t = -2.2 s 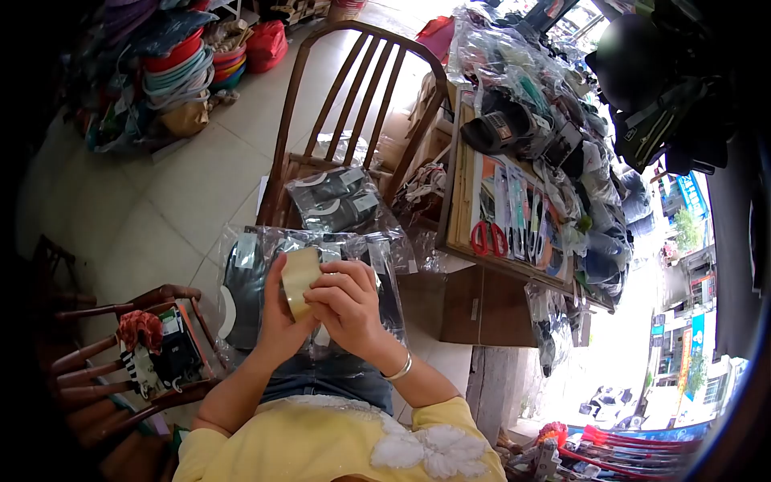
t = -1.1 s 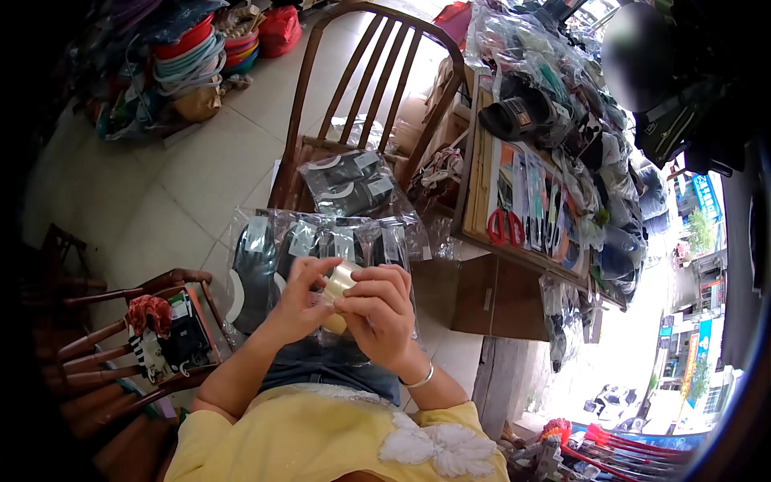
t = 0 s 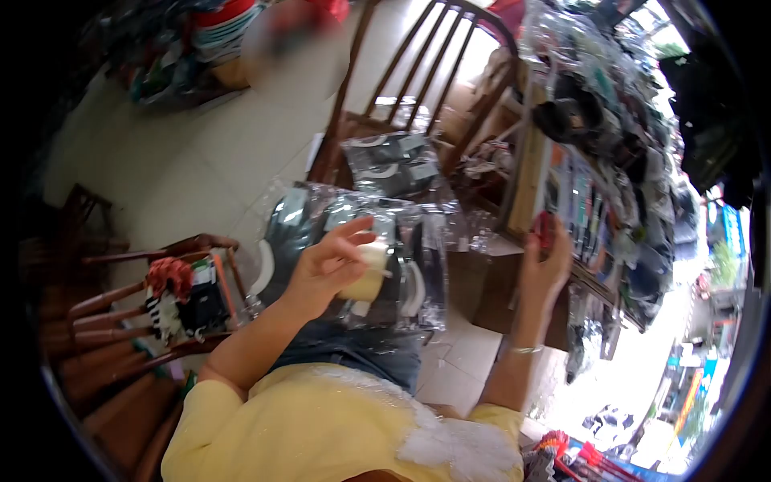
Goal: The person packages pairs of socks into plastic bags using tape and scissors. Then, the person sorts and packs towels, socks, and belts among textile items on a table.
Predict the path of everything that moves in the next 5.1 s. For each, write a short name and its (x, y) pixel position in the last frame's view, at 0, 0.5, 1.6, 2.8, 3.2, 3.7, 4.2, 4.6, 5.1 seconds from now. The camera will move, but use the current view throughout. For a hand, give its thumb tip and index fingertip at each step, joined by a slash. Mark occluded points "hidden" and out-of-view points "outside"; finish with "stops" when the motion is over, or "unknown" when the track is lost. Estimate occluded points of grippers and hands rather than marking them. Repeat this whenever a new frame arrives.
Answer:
roll of clear packing tape: (364, 272) (353, 262) (354, 269) (361, 270) (363, 259) (406, 241) (570, 189) stops
red-handled scissors: (543, 227) (542, 227) (410, 287) (542, 228) stops
strip of clear tape: hidden hidden hidden hidden (345, 266) (360, 263) (353, 264) (360, 276) (367, 290)
left hand: (363, 270)/(360, 266) (350, 246)/(350, 244) (348, 250)/(350, 248) (348, 240)/(353, 245) (348, 242)/(351, 241) (345, 245)/(349, 246) (336, 257)/(336, 250) (345, 264)/(345, 255) (353, 296)/(359, 283)
right hand: (533, 238)/(558, 217) (541, 235)/(559, 212) (414, 298)/(406, 269) (376, 259)/(381, 240) (385, 253)/(399, 232) (409, 269)/(415, 254) (558, 201)/(568, 194) (516, 204)/(536, 178) (377, 294)/(380, 287)

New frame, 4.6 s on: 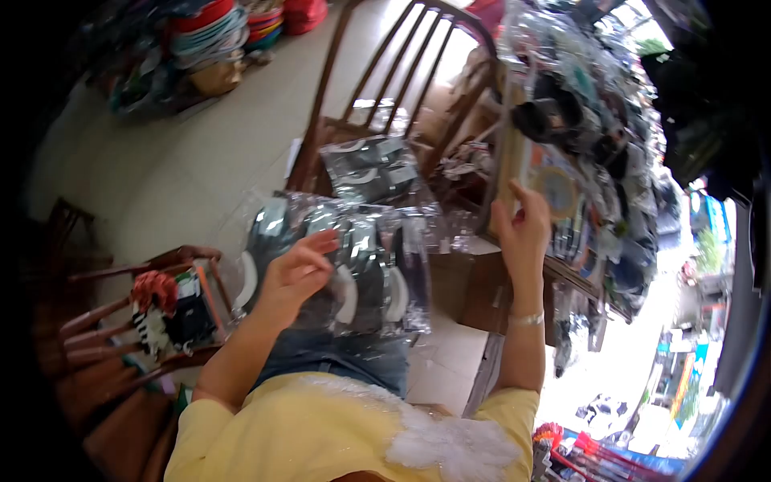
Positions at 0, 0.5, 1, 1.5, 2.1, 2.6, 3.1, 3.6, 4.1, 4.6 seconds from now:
strip of clear tape: (343, 288) (351, 300) (460, 330) (416, 324) (393, 313) (374, 304) hidden hidden hidden hidden
left hand: (328, 277)/(326, 268) (337, 307)/(343, 294) (302, 361)/(315, 338) (307, 332)/(304, 325) (304, 322)/(299, 316) (302, 311)/(299, 307) (318, 317)/(316, 311) (317, 310)/(308, 305) (315, 311)/(306, 305) (311, 308)/(307, 298)
right hand: (496, 209)/(515, 182) (361, 304)/(363, 297) (414, 358)/(441, 336) (414, 335)/(426, 319) (386, 335)/(387, 321) (383, 321)/(385, 304) (375, 321)/(372, 311) (386, 306)/(392, 294) (336, 312)/(337, 306) (332, 312)/(334, 305)

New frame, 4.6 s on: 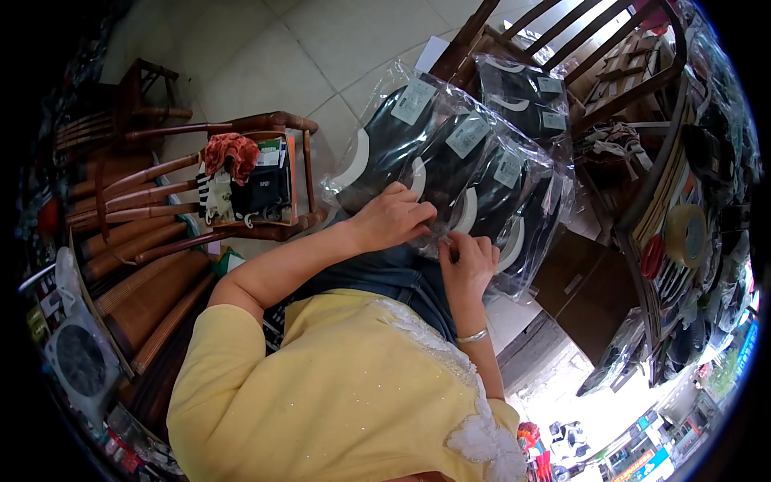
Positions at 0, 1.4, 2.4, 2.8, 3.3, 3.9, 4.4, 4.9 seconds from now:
plastic bag with four pairs of dark socks: (449, 178) (460, 180) (472, 192) (460, 190) (471, 197) (567, 359) (621, 364) hidden
left hand: (424, 231)/(427, 220) (429, 210)/(430, 195) (344, 187)/(334, 170) (448, 255)/(461, 207) (356, 197)/(354, 171) (453, 345)/(480, 324) (431, 257)/(442, 238) (433, 203)/(436, 192)
right hand: (446, 244)/(452, 238) (444, 230)/(478, 197) (529, 281)/(552, 279) (528, 291)/(536, 282) (530, 308)/(518, 285) (551, 406)/(556, 394) (605, 372)/(610, 374) (704, 317)/(708, 318)

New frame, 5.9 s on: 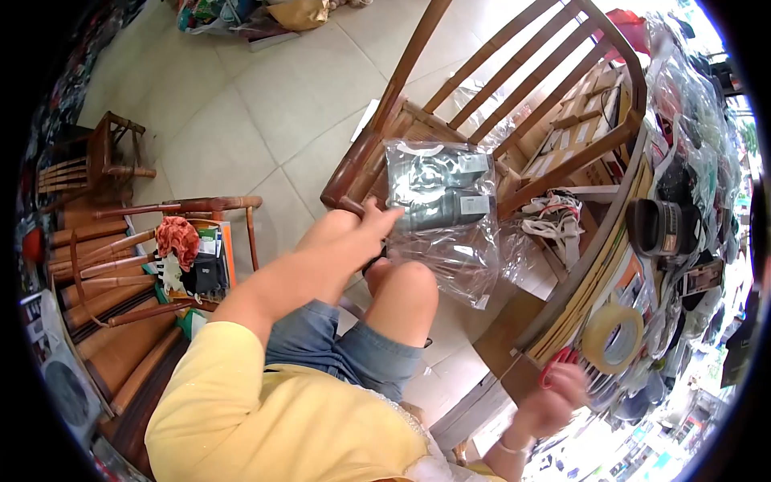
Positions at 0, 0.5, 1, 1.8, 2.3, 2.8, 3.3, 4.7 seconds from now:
plastic bag with two pairs of dark socks: (442, 214) (451, 206) (387, 281) (388, 299) (352, 291) (370, 286) (368, 283) (361, 287)
left hand: (406, 210)/(376, 204) (398, 193)/(396, 189) (324, 293)/(324, 265) (298, 236)/(293, 209) (255, 287)/(257, 269) (263, 285)/(265, 271) (260, 286)/(263, 269) (199, 255)/(182, 241)
right hand: (539, 397)/(545, 392) (497, 282)/(497, 278) (469, 350)/(469, 340) (426, 382)/(439, 365) (436, 396)/(430, 379) (595, 415)/(611, 412) (579, 419)/(593, 417) (389, 364)/(389, 357)

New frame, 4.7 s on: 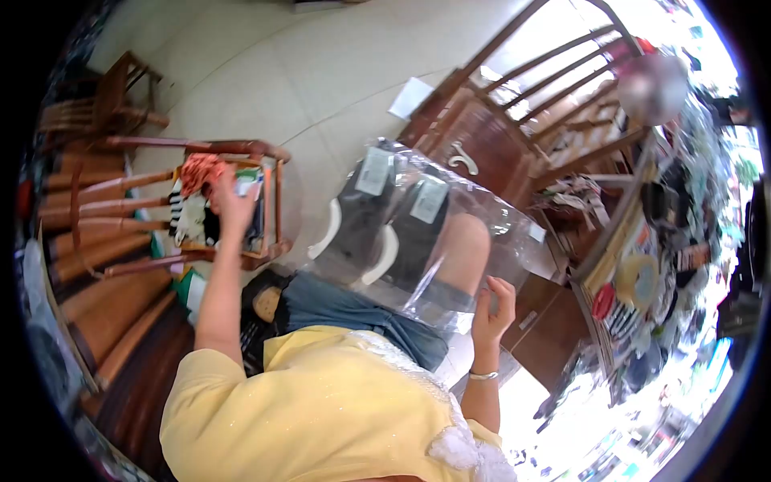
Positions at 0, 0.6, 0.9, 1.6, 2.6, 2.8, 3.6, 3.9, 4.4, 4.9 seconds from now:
rust-red cloth: (201, 174) (204, 178) (204, 178) (220, 178) (223, 176) (233, 163) (441, 277) (459, 235) (486, 209) (386, 196)
left hand: (253, 185)/(234, 167) (219, 197)/(209, 194) (216, 185)/(209, 184) (231, 192)/(223, 192) (229, 193)/(225, 189) (235, 160)/(233, 152) (368, 294)/(383, 272) (345, 245)/(338, 210) (343, 253)/(337, 212) (339, 250)/(334, 214)
right hand: (487, 289)/(490, 280) (672, 318)/(678, 313) (678, 294)/(684, 288) (680, 276)/(686, 265) (676, 277)/(683, 269) (679, 281)/(687, 277) (449, 275)/(470, 244) (398, 252)/(424, 230) (466, 209)/(470, 202) (401, 226)/(407, 191)

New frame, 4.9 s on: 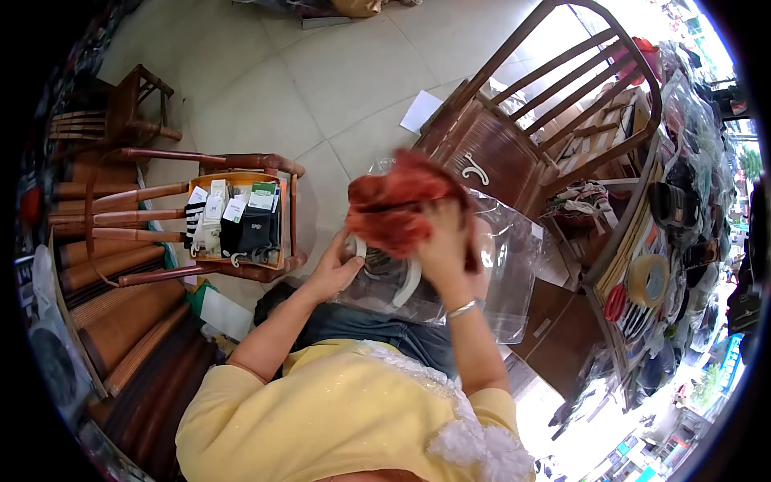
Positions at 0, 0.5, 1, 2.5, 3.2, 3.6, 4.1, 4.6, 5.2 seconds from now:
plastic bag with two pairs of dark socks: (443, 255) (405, 227) (403, 231) (420, 236) (403, 226) (398, 162) (410, 221) (394, 227) (422, 210)
rust-red cloth: (404, 207) (448, 281) (500, 253) (365, 192) (471, 260) (511, 252) (398, 283) (409, 262) (338, 280)
left hand: (360, 260)/(355, 225) (327, 246)/(319, 217) (333, 258)/(320, 229) (343, 258)/(334, 233) (334, 254)/(324, 227) (287, 233)/(266, 189) (354, 303)/(366, 297) (306, 270)/(309, 251) (311, 266)/(325, 254)
right hand: (420, 235)/(425, 201) (409, 312)/(417, 274) (501, 256)/(499, 248) (368, 207)/(365, 188) (478, 262)/(485, 247) (535, 245)/(540, 231) (404, 322)/(400, 298) (379, 295)/(374, 281) (330, 301)/(312, 264)

